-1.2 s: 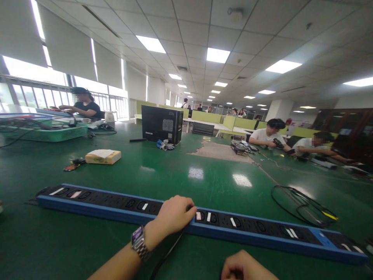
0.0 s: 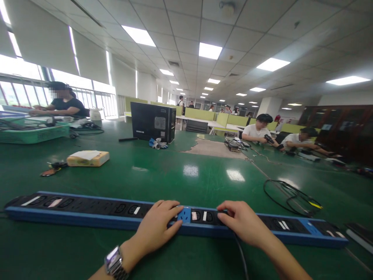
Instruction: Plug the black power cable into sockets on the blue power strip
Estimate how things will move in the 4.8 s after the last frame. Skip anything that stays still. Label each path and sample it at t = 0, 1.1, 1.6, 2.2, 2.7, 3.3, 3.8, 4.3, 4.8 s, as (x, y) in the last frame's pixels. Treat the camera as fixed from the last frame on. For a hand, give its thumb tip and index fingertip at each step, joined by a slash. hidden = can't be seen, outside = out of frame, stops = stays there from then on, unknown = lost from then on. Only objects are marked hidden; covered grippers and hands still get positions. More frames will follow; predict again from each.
black power cable with plug: (241, 250) (267, 243) (240, 248) (231, 248) (231, 250) (233, 241) (297, 235) (350, 278) (342, 275)
right hand: (220, 214)/(217, 215) (246, 208)/(242, 207) (224, 209)/(222, 211) (222, 209)/(221, 211) (221, 211)/(220, 213) (224, 205)/(223, 206) (271, 208)/(279, 223) (296, 223)/(300, 230) (290, 223)/(298, 233)

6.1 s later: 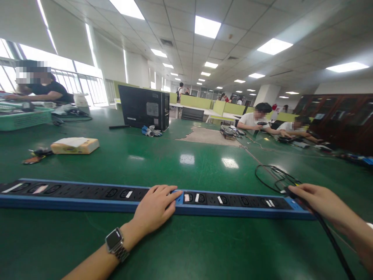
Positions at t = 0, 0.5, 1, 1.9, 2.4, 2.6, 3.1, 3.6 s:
black power cable with plug: (319, 220) (288, 236) (286, 242) (323, 235) (315, 225) (315, 226) (314, 228) (316, 232)
right hand: (288, 185)/(290, 195) (253, 194)/(260, 200) (253, 195)/(259, 201) (285, 195)/(291, 203) (281, 195)/(289, 203) (281, 194)/(289, 203) (279, 196)/(286, 202) (281, 196)/(286, 205)

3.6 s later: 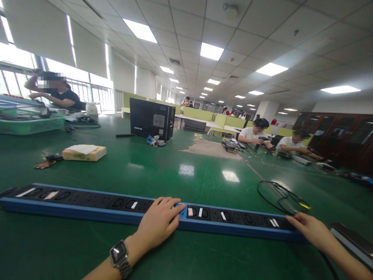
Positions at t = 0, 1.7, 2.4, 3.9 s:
black power cable with plug: (325, 259) (293, 221) (293, 224) (291, 224)
left hand: (178, 215)/(187, 205) (187, 225)/(186, 202) stops
right hand: (286, 216)/(292, 226) (288, 221)/(289, 224) (288, 218)/(290, 223) (295, 217)/(297, 225)

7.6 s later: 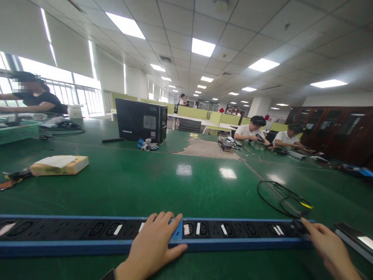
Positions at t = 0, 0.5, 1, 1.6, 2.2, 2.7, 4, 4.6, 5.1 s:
black power cable with plug: hidden hidden (301, 228) (296, 224) (295, 223) (294, 222) (291, 220) stops
left hand: (182, 246)/(183, 217) (183, 245)/(183, 217) (183, 244)/(183, 216) (183, 245)/(183, 216) (213, 206)/(212, 196) (221, 205)/(220, 197) (220, 185)/(216, 179) (219, 196)/(217, 189) (226, 201)/(222, 193)

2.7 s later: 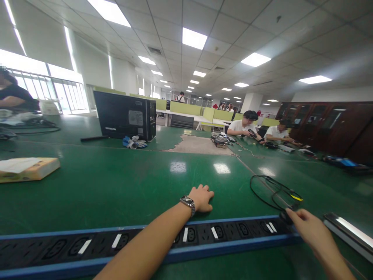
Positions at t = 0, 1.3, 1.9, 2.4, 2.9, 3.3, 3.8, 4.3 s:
left hand: (212, 205)/(212, 196) (211, 183)/(208, 177) (211, 195)/(208, 188) (217, 200)/(214, 192) (217, 202)/(215, 194) (214, 180)/(211, 173) (210, 197)/(207, 187) (210, 199)/(207, 188)

